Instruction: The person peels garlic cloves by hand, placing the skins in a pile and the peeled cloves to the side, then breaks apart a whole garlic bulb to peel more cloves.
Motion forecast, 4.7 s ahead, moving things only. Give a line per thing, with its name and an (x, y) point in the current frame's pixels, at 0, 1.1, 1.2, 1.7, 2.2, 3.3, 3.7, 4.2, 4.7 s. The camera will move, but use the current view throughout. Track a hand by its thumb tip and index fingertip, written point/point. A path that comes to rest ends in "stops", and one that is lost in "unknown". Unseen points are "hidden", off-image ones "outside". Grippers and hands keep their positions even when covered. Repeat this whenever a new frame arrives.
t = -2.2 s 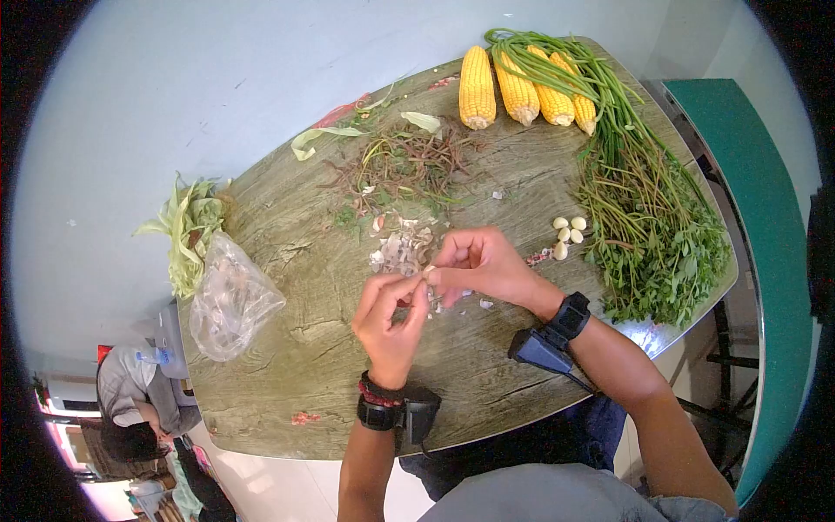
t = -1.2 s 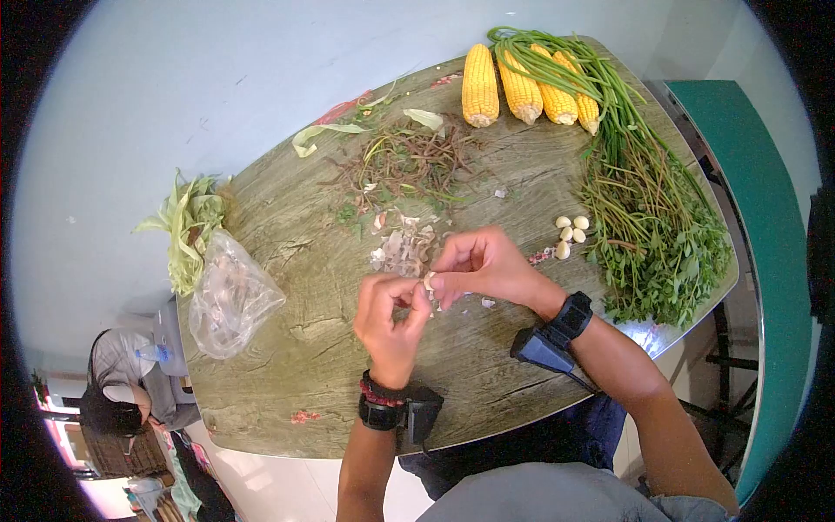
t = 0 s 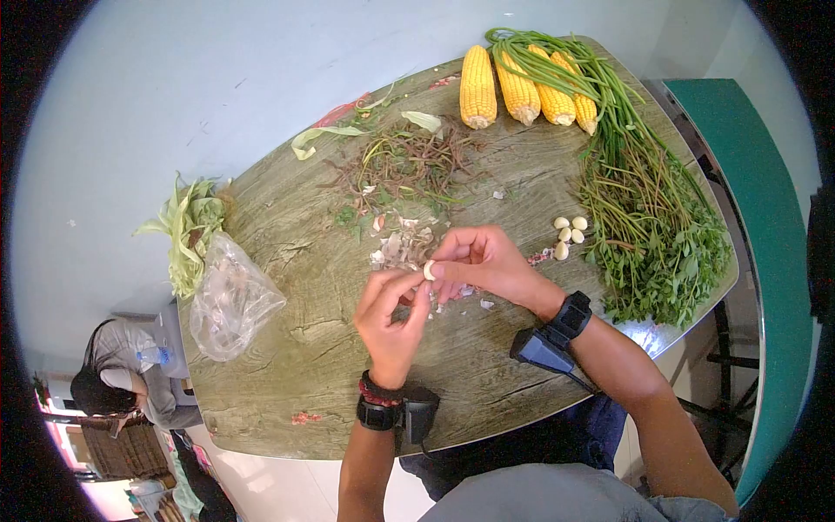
left hand: (423, 284)/(420, 271) (421, 286)/(418, 286) (420, 287)/(418, 284) (424, 284)/(417, 278) (411, 283)/(405, 283) (423, 284)/(415, 265) (416, 283)/(412, 271) (421, 286)/(418, 271) (421, 287)/(419, 276)
right hand: (436, 269)/(434, 271) (434, 278)/(435, 275) (435, 278)/(435, 275) (435, 273)/(438, 270) (433, 286)/(438, 282) (434, 273)/(424, 270) stops

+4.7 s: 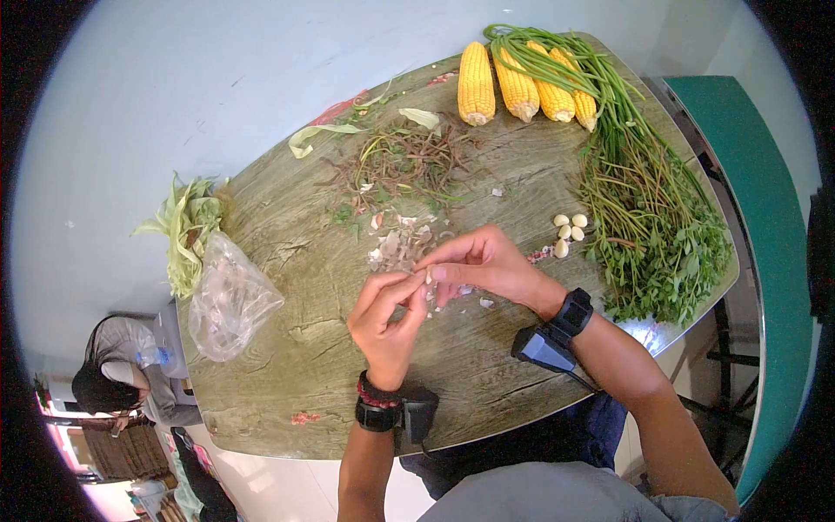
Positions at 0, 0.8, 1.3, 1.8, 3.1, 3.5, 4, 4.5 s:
left hand: (419, 287)/(417, 275) (420, 289)/(415, 275) (420, 289)/(419, 276) (421, 289)/(417, 278) (399, 283)/(394, 279) (398, 281)/(394, 280) (415, 283)/(411, 272) (415, 283)/(410, 281)

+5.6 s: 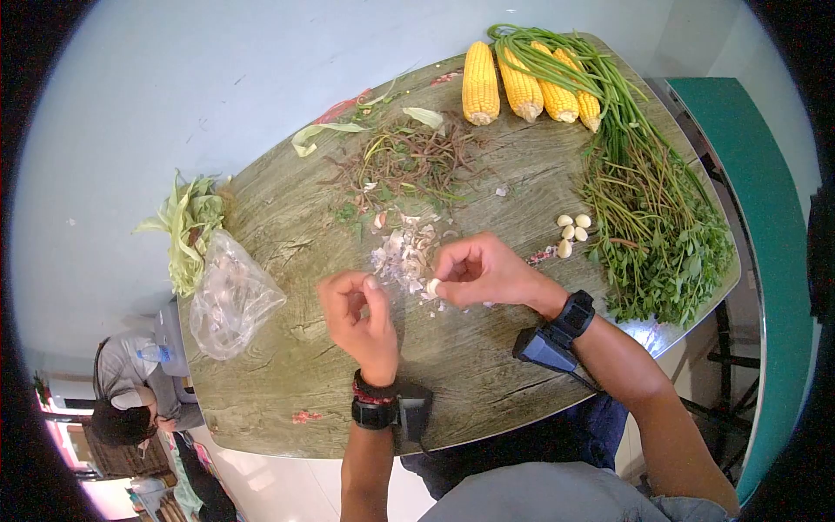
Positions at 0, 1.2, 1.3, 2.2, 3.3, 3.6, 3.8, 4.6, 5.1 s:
small garlic clove: (433, 287) (430, 278) (430, 279) (432, 274) (437, 256) (433, 260) (431, 267) (430, 277) (427, 300)
left hand: (372, 279)/(369, 282) (432, 286)/(420, 281) (434, 288)/(422, 282) (428, 286)/(422, 279) (415, 285)/(409, 282) (423, 279)/(415, 262) (425, 284)/(417, 271) (415, 288)/(413, 281) (393, 284)/(390, 279)
right hand: (436, 293)/(439, 289) (435, 283)/(440, 282) (436, 283)/(441, 282) (439, 276)/(441, 278) (445, 254)/(433, 246) (445, 257)/(435, 251) (442, 264)/(433, 257) (439, 274)/(430, 267) (434, 298)/(414, 264)

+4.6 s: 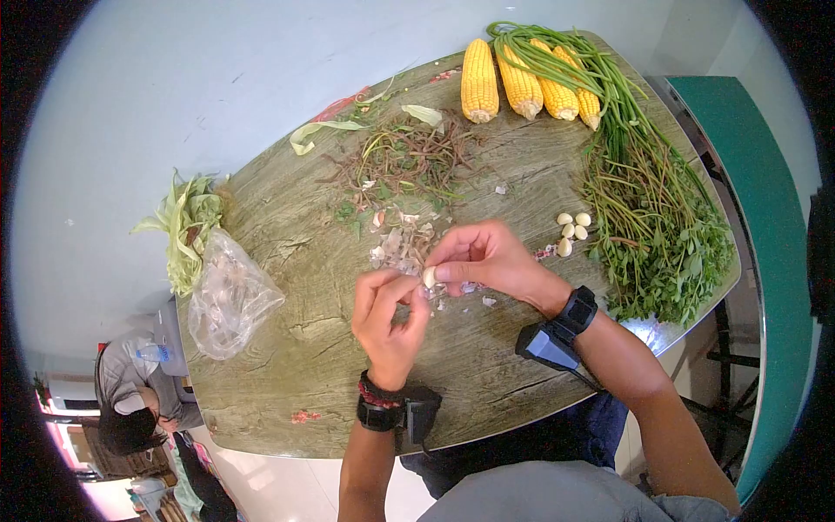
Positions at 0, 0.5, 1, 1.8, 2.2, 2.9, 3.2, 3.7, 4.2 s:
small garlic clove: (429, 277) (427, 299) (427, 278) (426, 277) (434, 287) (430, 276) (431, 279) (424, 284) (428, 279)
left hand: (414, 288)/(412, 280) (392, 284)/(389, 279) (399, 275)/(398, 262) (421, 285)/(416, 269) (421, 288)/(420, 273) (426, 286)/(424, 274) (428, 290)/(419, 275) (404, 275)/(412, 275) (433, 288)/(425, 266)
right hand: (438, 274)/(430, 266) (433, 298)/(413, 263) (437, 278)/(426, 251) (436, 291)/(421, 268) (440, 291)/(428, 274) (440, 285)/(435, 272) (438, 281)/(433, 272) (437, 287)/(433, 278) (440, 280)/(437, 272)

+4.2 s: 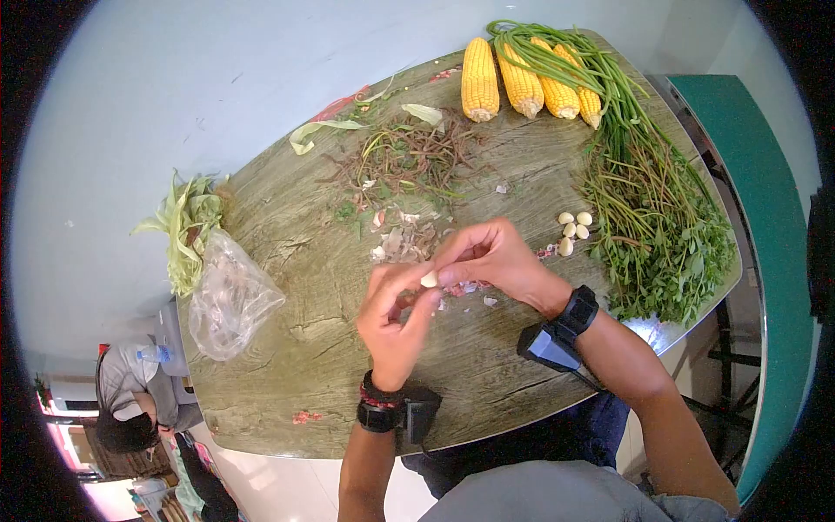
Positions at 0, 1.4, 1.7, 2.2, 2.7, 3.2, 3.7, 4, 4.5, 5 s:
small garlic clove: (429, 279) (564, 231) stops
whole garlic bulb: hidden hidden hidden hidden hidden hidden (204, 311) (173, 355) (387, 317) (441, 276)
clear plastic bag: (231, 298) (231, 298) (231, 298) (232, 295) (236, 289) (227, 302) (235, 312) stops
left hand: (434, 289)/(426, 267) (395, 272)/(399, 255) (329, 279)/(320, 259) (231, 305)/(221, 287) (245, 277)/(235, 260) (232, 308)/(212, 291) (218, 302)/(205, 298) (174, 328)/(163, 333) (400, 331)/(392, 298) (442, 283)/(424, 265)
right hand: (441, 280)/(439, 273) (569, 242)/(566, 231) (576, 229)/(576, 215) (496, 344)/(488, 335) (504, 327)/(495, 324) (503, 326)/(495, 322) (429, 311)/(415, 306) (431, 344)/(412, 337) (438, 242)/(420, 225) (451, 300)/(426, 264)

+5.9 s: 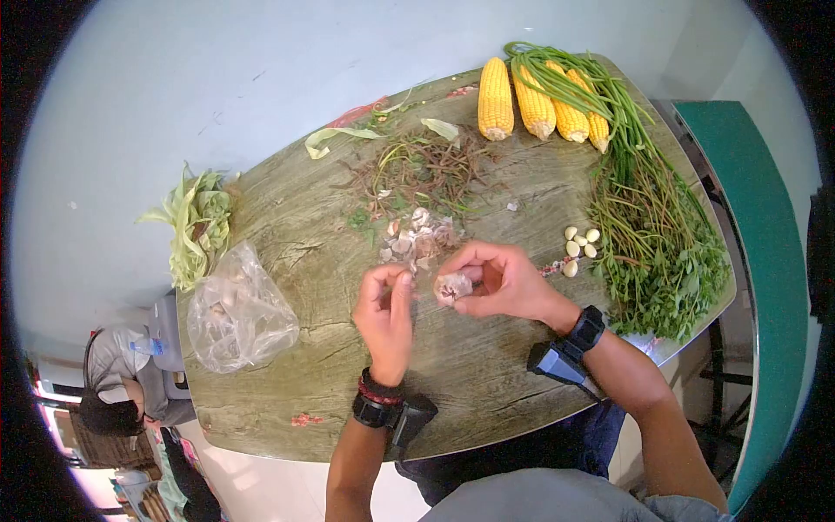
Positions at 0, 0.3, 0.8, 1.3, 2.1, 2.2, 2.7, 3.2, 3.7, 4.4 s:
whole garlic bulb: (453, 287) (450, 283) (444, 288) (448, 294) (446, 288) (446, 281) (446, 306) (445, 292) (444, 298) (452, 274)
left hand: (408, 277)/(403, 272) (421, 282)/(406, 262) (447, 296)/(424, 280) (451, 298)/(436, 293) (416, 273)/(415, 259) (419, 276)/(414, 258) (431, 290)/(428, 302) (458, 297)/(435, 283) (436, 293)/(432, 296) (422, 274)/(404, 265)
right hand: (458, 306)/(444, 272) (456, 303)/(445, 263) (455, 306)/(443, 276) (455, 313)/(454, 291) (454, 301)/(451, 275) (453, 295)/(448, 267) (451, 320)/(444, 296) (453, 307)/(449, 281) (454, 314)/(448, 293) (458, 276)/(443, 258)

